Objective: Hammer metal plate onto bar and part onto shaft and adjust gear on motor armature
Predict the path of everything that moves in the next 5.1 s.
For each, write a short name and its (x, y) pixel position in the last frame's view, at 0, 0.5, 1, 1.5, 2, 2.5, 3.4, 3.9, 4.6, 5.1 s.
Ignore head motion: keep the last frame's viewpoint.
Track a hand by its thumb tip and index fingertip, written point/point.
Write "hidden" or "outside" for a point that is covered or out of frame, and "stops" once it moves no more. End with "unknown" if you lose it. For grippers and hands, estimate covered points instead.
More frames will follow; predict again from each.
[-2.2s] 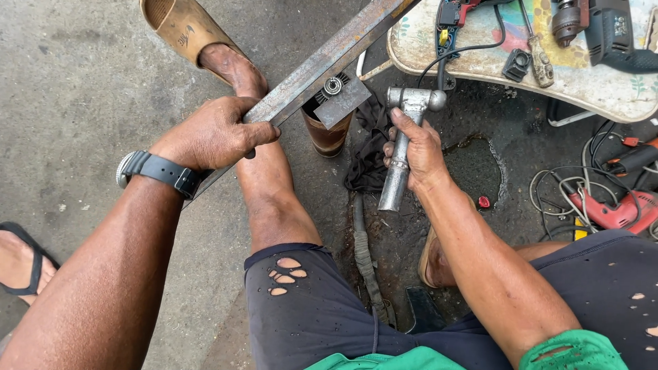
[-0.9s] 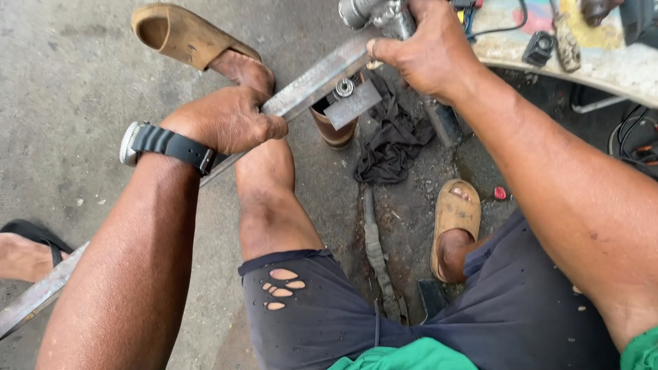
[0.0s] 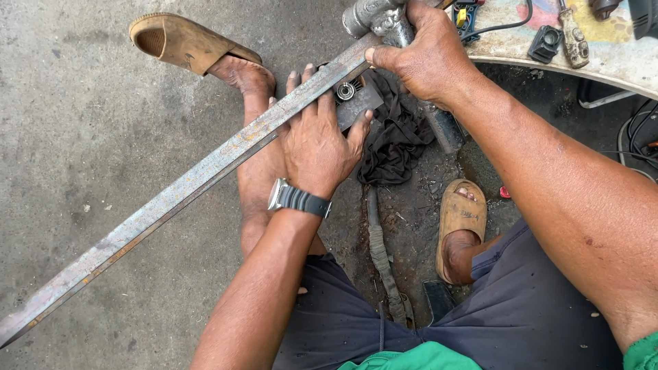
steel ball-peen hammer: (410, 64) (411, 60) (408, 58) (411, 59) (417, 66) (417, 65) (427, 80) (458, 84) (401, 88) (405, 86)
long rusty folded steel bar: (231, 154) (239, 151) (247, 143) (236, 149) (231, 154) (232, 151) (228, 148) (228, 144) (222, 145) (220, 145)
left hand: (370, 113)/(326, 72) (382, 112)/(350, 79) (378, 111)/(345, 78) (377, 115)/(342, 76) (380, 111)/(348, 75) (380, 112)/(329, 69) (381, 113)/(343, 66) (378, 112)/(343, 62) (378, 110)/(340, 57) (377, 114)/(335, 57)
right hand: (370, 57)/(372, 18) (369, 55)/(380, 30) (369, 55)/(384, 37) (373, 57)/(374, 23) (377, 55)/(381, 23) (374, 53)/(384, 14) (393, 63)/(395, 44) (419, 33)/(433, 49) (389, 99)/(386, 54) (392, 102)/(392, 47)

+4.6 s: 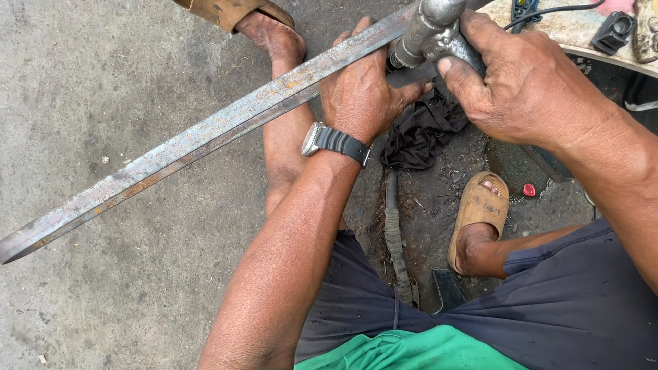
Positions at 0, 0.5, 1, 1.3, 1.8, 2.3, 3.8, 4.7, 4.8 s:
steel ball-peen hammer: (463, 64) (467, 62) (544, 82) outside outside (622, 157) (492, 63) (479, 61) (482, 59)
long rusty folded steel bar: (257, 108) (254, 108) (261, 116) (265, 102) (276, 92) (269, 98) (254, 115) (269, 103) (270, 102)
left hand: (425, 88)/(394, 25) (424, 92)/(388, 24) (422, 98)/(386, 31) (427, 88)/(387, 40) (422, 87)/(379, 31) (417, 94)/(388, 36) (425, 93)/(389, 28) (424, 94)/(394, 20) (426, 94)/(387, 33)
right hand: (449, 74)/(452, 24) (450, 79)/(458, 17) (517, 71)/(566, 4) outside (653, 172)/(657, 158) (621, 169)/(617, 103) (479, 97)/(495, 27) (475, 87)/(486, 30) (478, 90)/(494, 26)

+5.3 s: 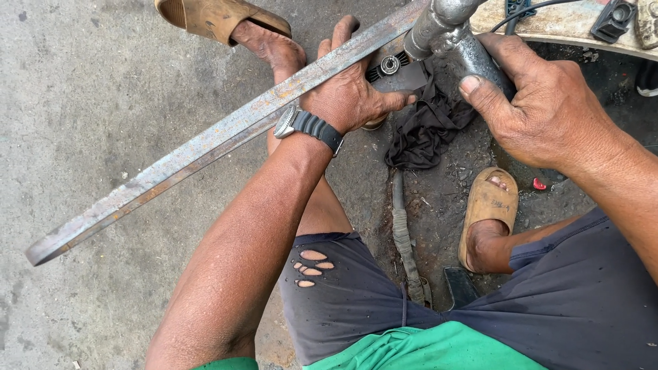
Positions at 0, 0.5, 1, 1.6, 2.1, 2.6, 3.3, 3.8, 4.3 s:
steel ball-peen hammer: (473, 64) (448, 80) (455, 72) (449, 82) (445, 86) (562, 82) (459, 76) (457, 75) (474, 156)
long rusty folded steel bar: (265, 109) (259, 116) (259, 112) (256, 114) (255, 117) (253, 118) (249, 118) (252, 113) (263, 102)
left hand: (413, 104)/(379, 48) (414, 101)/(390, 38) (422, 93)/(393, 29) (426, 95)/(393, 32) (427, 95)/(391, 31) (426, 93)/(391, 34) (425, 90)/(395, 29) (424, 87)/(396, 27) (424, 87)/(391, 30)
right hand: (472, 93)/(483, 33) (448, 100)/(458, 48) (455, 97)/(457, 45) (453, 108)/(459, 52) (455, 117)/(461, 60) (555, 85)/(532, 86) (462, 90)/(481, 72) (460, 96)/(461, 54) (465, 172)/(478, 151)

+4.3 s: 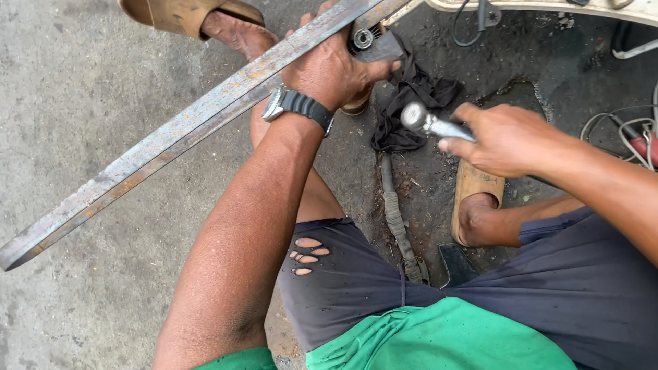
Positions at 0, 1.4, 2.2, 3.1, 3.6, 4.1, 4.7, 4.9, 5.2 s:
steel ball-peen hammer: (452, 129) (421, 204) stops
long rusty folded steel bar: (236, 95) (243, 83) (263, 66) (264, 55) (261, 51) (263, 52) stops
small grey metal plate: (378, 48) (375, 51) (385, 61) (365, 65) stops
left hand: (398, 65)/(359, 9) (391, 73)/(366, 4) (376, 61)/(337, 10) (381, 53)/(354, 29) (385, 45)/(352, 26) (387, 50)/(342, 14) (388, 45)/(344, 13) (389, 46)/(348, 16) (387, 46)/(355, 22)
right hand: (446, 147)/(458, 125) (388, 69)/(368, 15) (388, 70)/(377, 28) (391, 62)/(378, 26) outside outside (381, 12)/outside stops

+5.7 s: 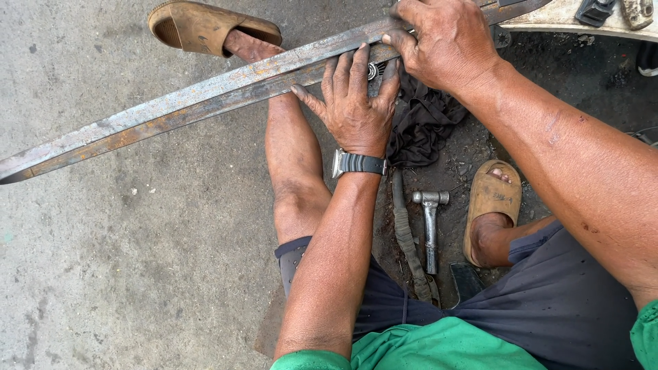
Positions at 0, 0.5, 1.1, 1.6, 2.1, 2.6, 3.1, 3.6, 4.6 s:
steel ball-peen hammer: (431, 222) (431, 222) (431, 222) (431, 222) (431, 222) (431, 222) (431, 222) (429, 219) (498, 88)
long rusty folded steel bar: (278, 74) (278, 76) (274, 73) (273, 68) (276, 70) (274, 82) (274, 80) (272, 89) (263, 99)
left hand: (393, 67)/(364, 50) (394, 68)/(364, 49) (394, 103)/(362, 61) (395, 104)/(360, 60) (388, 107)/(361, 23) (391, 110)/(357, 22) (390, 106)/(360, 24) (386, 106)/(357, 25) (398, 103)/(357, 24)
right hand: (389, 36)/(398, 18) (388, 36)/(396, 19) (387, 37)/(395, 23) (386, 37)/(396, 24) (385, 38)/(394, 21) (382, 36)/(390, 17) (385, 38)/(394, 13) (418, 213)/(446, 207) (492, 100)/(514, 53)

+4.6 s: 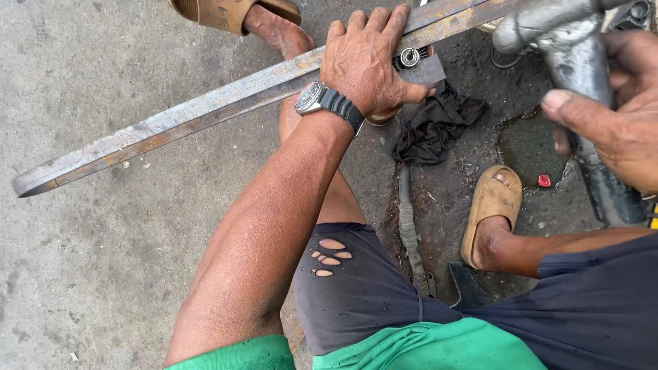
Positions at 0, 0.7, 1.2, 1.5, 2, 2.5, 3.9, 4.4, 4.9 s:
steel ball-peen hammer: (581, 82) (529, 72) (486, 56) (468, 50) (518, 33) (539, 28) hidden hidden (467, 28)
long rusty folded steel bar: (293, 77) (290, 80) (292, 75) (298, 78) (294, 79) (308, 71) (305, 75) (306, 78) (308, 65)
small grey metal plate: (422, 71) (424, 74) (422, 70) (424, 73) (426, 72) (424, 67) (425, 70) (423, 71) (429, 51)
motor armature with bearing and gear: (409, 58) (412, 59) (410, 57) (410, 61) (413, 59) (412, 52) (412, 55) (408, 59) (409, 44)
right hand: (547, 99)/(577, 52) (501, 65)/(523, 35) unknown

